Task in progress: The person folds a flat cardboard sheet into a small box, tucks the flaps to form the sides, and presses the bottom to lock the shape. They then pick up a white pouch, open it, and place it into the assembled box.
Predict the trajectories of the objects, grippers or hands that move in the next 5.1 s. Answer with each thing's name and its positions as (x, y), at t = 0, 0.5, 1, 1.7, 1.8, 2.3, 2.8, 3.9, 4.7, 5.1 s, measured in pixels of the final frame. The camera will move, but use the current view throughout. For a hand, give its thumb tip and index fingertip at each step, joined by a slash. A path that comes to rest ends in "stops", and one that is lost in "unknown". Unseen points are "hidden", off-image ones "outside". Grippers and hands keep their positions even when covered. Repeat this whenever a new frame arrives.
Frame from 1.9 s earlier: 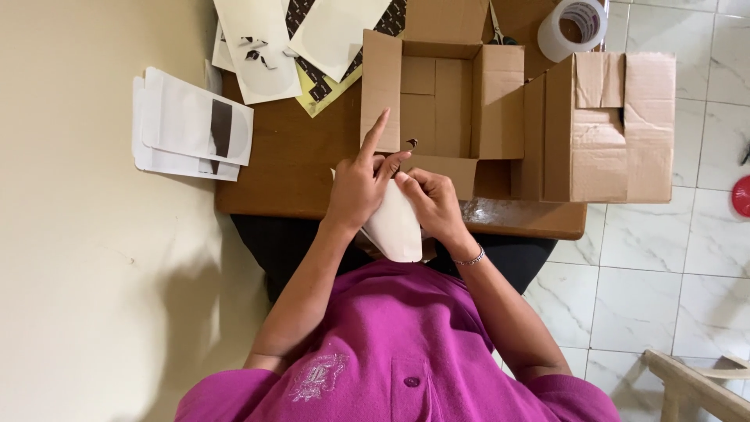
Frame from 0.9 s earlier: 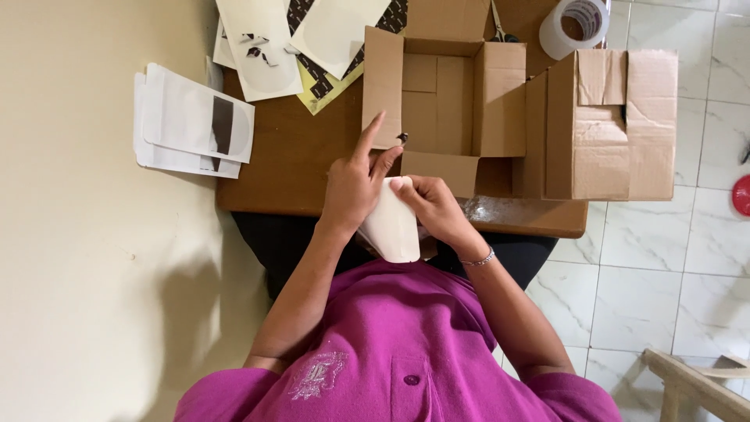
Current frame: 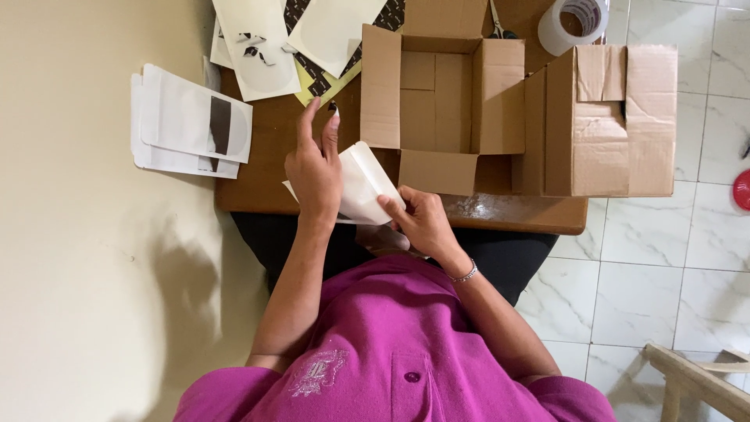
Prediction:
white stand-up pouch with window: (349, 188) (349, 182) (386, 188) (368, 187) (368, 188) (370, 189) (377, 195) (371, 211) (379, 221) (377, 225)
small black sticker label: (333, 107) (310, 107) (384, 146) (349, 146) (349, 147) (349, 140) (369, 148) (395, 152) (405, 170) (407, 174)
left hand: (332, 118)/(317, 96) (310, 112)/(296, 95) (380, 154)/(342, 116) (344, 148)/(311, 125) (345, 148)/(313, 124) (347, 145)/(317, 122) (365, 151)/(333, 121) (393, 156)/(367, 97) (398, 179)/(383, 120) (396, 182)/(385, 126)
right hand: (384, 200)/(392, 217) (374, 210)/(377, 204) (396, 172)/(410, 183) (372, 174)/(373, 193) (387, 178)/(385, 199) (390, 183)/(382, 201) (393, 188)/(392, 211) (403, 202)/(409, 223) (404, 192)/(406, 205) (400, 202)/(405, 207)

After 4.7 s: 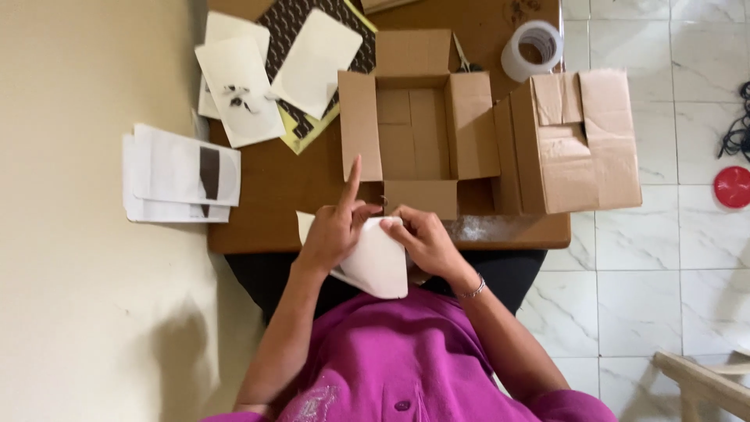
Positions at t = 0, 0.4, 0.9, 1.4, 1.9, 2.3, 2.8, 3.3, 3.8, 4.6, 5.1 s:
white stand-up pouch with window: (363, 252) (362, 256) (357, 261) (354, 268) (341, 261) (342, 246) (351, 240) (357, 233) (334, 238) (344, 248) (343, 258)
small black sticker label: (383, 202) (385, 205) (376, 210) (374, 210) (356, 203) (327, 185) (310, 185) (317, 191) (272, 185) (302, 199) (333, 196)
left hand: (377, 211)/(358, 158) (376, 213)/(361, 163) (368, 213)/(355, 166) (364, 217)/(348, 171) (345, 213)/(324, 172) (323, 198)/(297, 172) (309, 195)/(302, 172) (312, 196)/(303, 170) (278, 193)/(273, 181) (303, 206)/(293, 185) (332, 208)/(337, 204)
right hand: (386, 222)/(390, 234) (383, 232)/(388, 236) (376, 234)/(384, 243) (365, 243)/(376, 253) (365, 259)/(376, 271) (371, 252)/(376, 256) (373, 251)/(383, 274) (375, 237)/(385, 245) (365, 247)/(362, 249) (354, 255)/(370, 263) (350, 261)/(361, 265)

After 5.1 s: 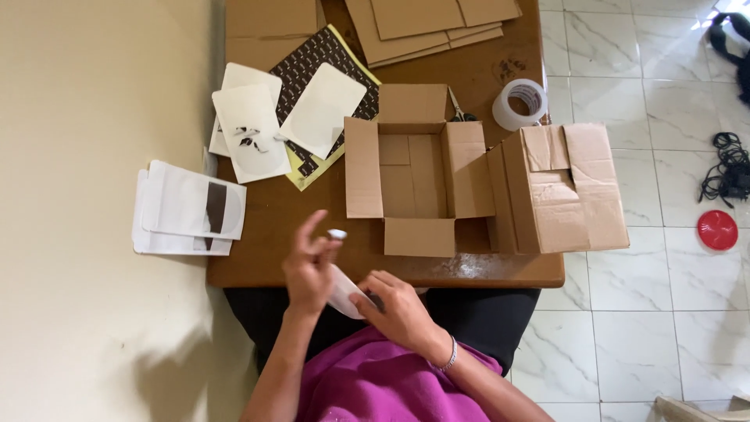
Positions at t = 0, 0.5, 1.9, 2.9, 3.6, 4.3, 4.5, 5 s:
white stand-up pouch with window: (345, 294) (338, 288) (400, 232) (396, 237) stops
small black sticker label: (336, 233) (310, 226) (392, 239) (386, 237) (388, 232) (386, 229) (385, 229) (379, 232)
left hand: (336, 244)/(340, 240) (308, 235)/(286, 216) (394, 248)/(372, 224) (389, 244)/(350, 208) (389, 239)/(360, 205) (387, 239)/(351, 202) (384, 239)/(349, 202) (372, 242)/(332, 197)
right hand: (351, 297)/(362, 301) (350, 297)/(366, 300) (437, 239)/(427, 245) (434, 252)/(425, 255) (431, 252)/(424, 255) (431, 250)/(425, 255) (434, 250)/(426, 255) (429, 247)/(423, 258)

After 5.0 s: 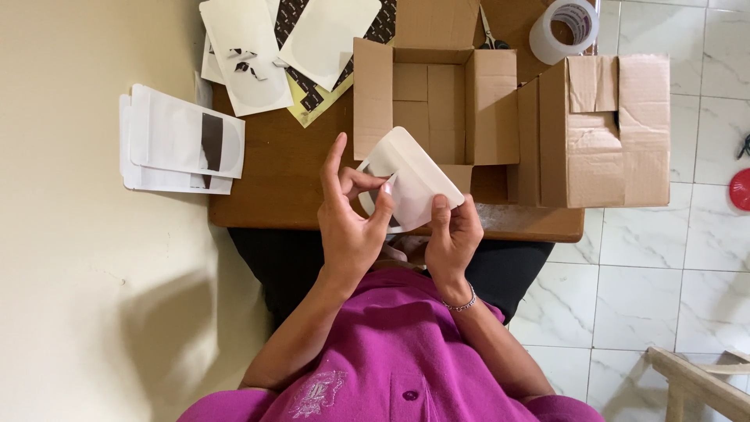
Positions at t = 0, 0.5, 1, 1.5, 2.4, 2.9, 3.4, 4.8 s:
white stand-up pouch with window: (403, 184) (403, 183) (403, 183) (404, 182) (408, 183) (416, 181) (407, 193) (412, 206)
small black sticker label: (391, 179) (389, 175) (389, 172) (389, 169) (395, 172) (403, 167) (404, 181) (406, 202)
left hand: (383, 189)/(339, 135) (389, 188)/(353, 139) (387, 187)/(354, 136) (391, 183)/(356, 135) (400, 185)/(366, 136) (415, 200)/(373, 149) (397, 185)/(352, 113) (399, 202)/(399, 191)
right hand: (445, 197)/(438, 209) (442, 202)/(436, 214) (432, 203)/(430, 213) (433, 200)/(432, 209) (438, 203)/(435, 211) (451, 196)/(443, 203) (463, 183)/(448, 183) (412, 200)/(484, 157)

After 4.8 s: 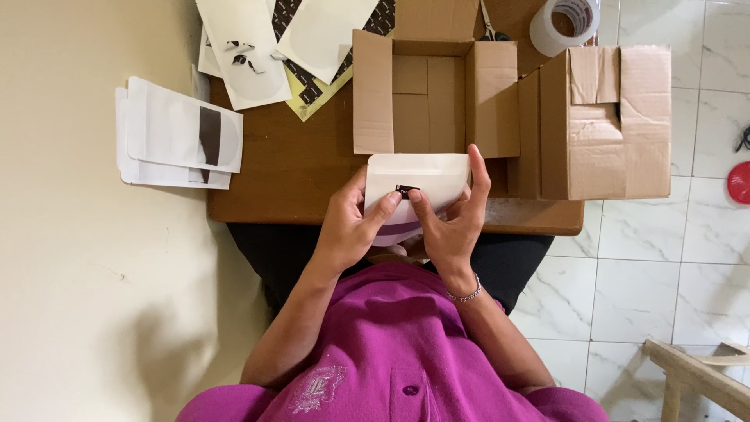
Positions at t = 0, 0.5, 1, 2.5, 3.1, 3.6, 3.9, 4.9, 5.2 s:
left hand: (399, 192)/(399, 182) (393, 180)/(399, 199) (392, 184)/(390, 213) (382, 192)/(389, 213) (399, 194)/(393, 211) (392, 198)/(392, 208) (402, 206)/(390, 163) (388, 203)/(364, 149) (382, 200)/(351, 143)
right hand: (412, 190)/(485, 146) (406, 193)/(419, 188) (411, 206)/(414, 203) (416, 194)/(422, 194) (416, 193)/(424, 193) (414, 192)/(480, 163) (415, 194)/(468, 151) (402, 189)/(449, 140) (412, 186)/(451, 138)

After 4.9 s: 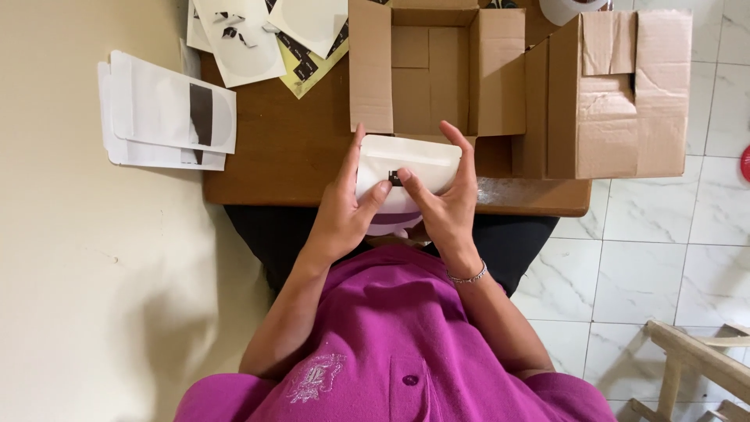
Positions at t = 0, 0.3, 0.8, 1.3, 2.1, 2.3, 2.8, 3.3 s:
white stand-up pouch with window: (401, 184) (400, 180) (379, 179) (390, 185) (395, 187) (405, 186) (412, 177) (405, 177)
small black sticker label: (397, 178) (397, 176) (372, 148) (387, 155) (390, 165) (402, 173) (409, 168) (399, 169)
left hand: (386, 184)/(360, 126) (379, 181)/(346, 120) (345, 143)/(337, 121) (354, 142)/(357, 122) (384, 171)/(374, 157) (399, 181)/(389, 156) (394, 171)/(353, 112) (397, 174)/(346, 115)
right hand: (401, 169)/(451, 116) (411, 166)/(453, 115) (389, 172)/(395, 176) (399, 172)/(406, 184) (415, 176)/(430, 151) (398, 176)/(433, 132) (411, 168)/(445, 121) (400, 166)/(430, 128)

